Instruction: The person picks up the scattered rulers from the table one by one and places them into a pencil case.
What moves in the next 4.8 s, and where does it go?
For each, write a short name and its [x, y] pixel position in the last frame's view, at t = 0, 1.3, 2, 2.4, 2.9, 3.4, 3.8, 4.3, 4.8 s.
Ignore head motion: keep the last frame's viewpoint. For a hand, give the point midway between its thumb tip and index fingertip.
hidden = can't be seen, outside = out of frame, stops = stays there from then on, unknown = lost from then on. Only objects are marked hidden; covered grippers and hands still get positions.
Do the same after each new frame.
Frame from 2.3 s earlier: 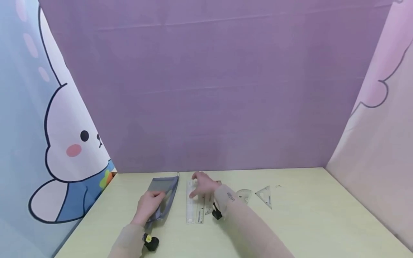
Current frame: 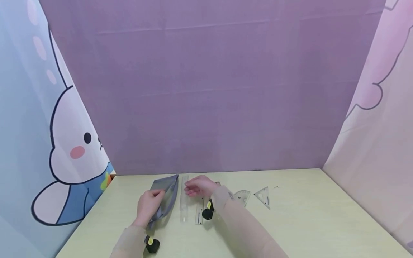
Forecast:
clear straight ruler: [185, 199] [178, 199] [174, 198] [173, 199] hidden hidden hidden hidden hidden
right hand: [183, 186] [177, 189] [174, 191] [174, 192] [173, 194] [172, 193] [176, 189] [196, 182] [199, 186]

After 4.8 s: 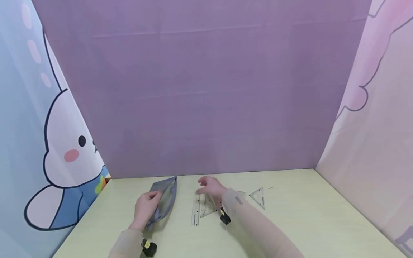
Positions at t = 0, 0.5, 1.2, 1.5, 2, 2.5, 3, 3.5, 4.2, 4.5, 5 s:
clear ruler with black markings: [196, 209] [196, 209] [196, 209] [196, 207] [196, 208] [196, 204] [196, 202] [195, 200] [194, 198] [194, 197] [189, 195]
right hand: [195, 187] [196, 197] [197, 202] [196, 202] [197, 197] [196, 189] [195, 189] [195, 189] [195, 187] [195, 183] [190, 182]

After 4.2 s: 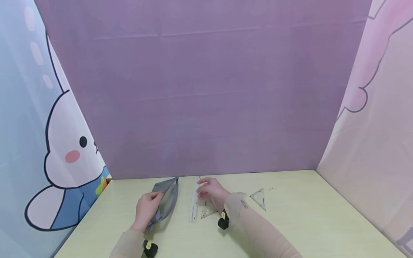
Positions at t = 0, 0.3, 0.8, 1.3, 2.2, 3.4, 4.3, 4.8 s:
clear ruler with black markings: [195, 199] [195, 198] [190, 196] [186, 196] [180, 197] [175, 200] hidden hidden
right hand: [196, 188] [195, 184] [190, 182] [186, 182] [180, 185] [176, 190] stops

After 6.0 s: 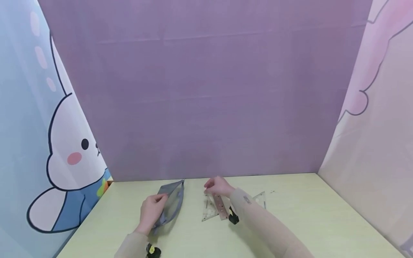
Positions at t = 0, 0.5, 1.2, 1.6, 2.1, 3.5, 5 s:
right hand: [203, 190] [206, 199] [206, 201] [205, 202] [206, 200] [204, 195] [205, 192]

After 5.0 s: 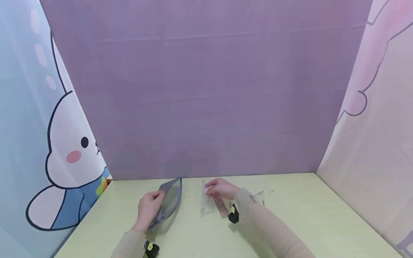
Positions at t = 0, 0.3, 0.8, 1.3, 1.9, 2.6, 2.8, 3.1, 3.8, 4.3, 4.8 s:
clear long triangle ruler: [207, 201] [206, 199] [202, 197] [197, 196] [189, 197] [182, 198] [180, 199] [177, 200] hidden hidden hidden
right hand: [204, 191] [203, 190] [199, 190] [194, 191] [187, 192] [182, 194] [180, 193] [177, 194] [175, 197] [173, 196] [179, 192]

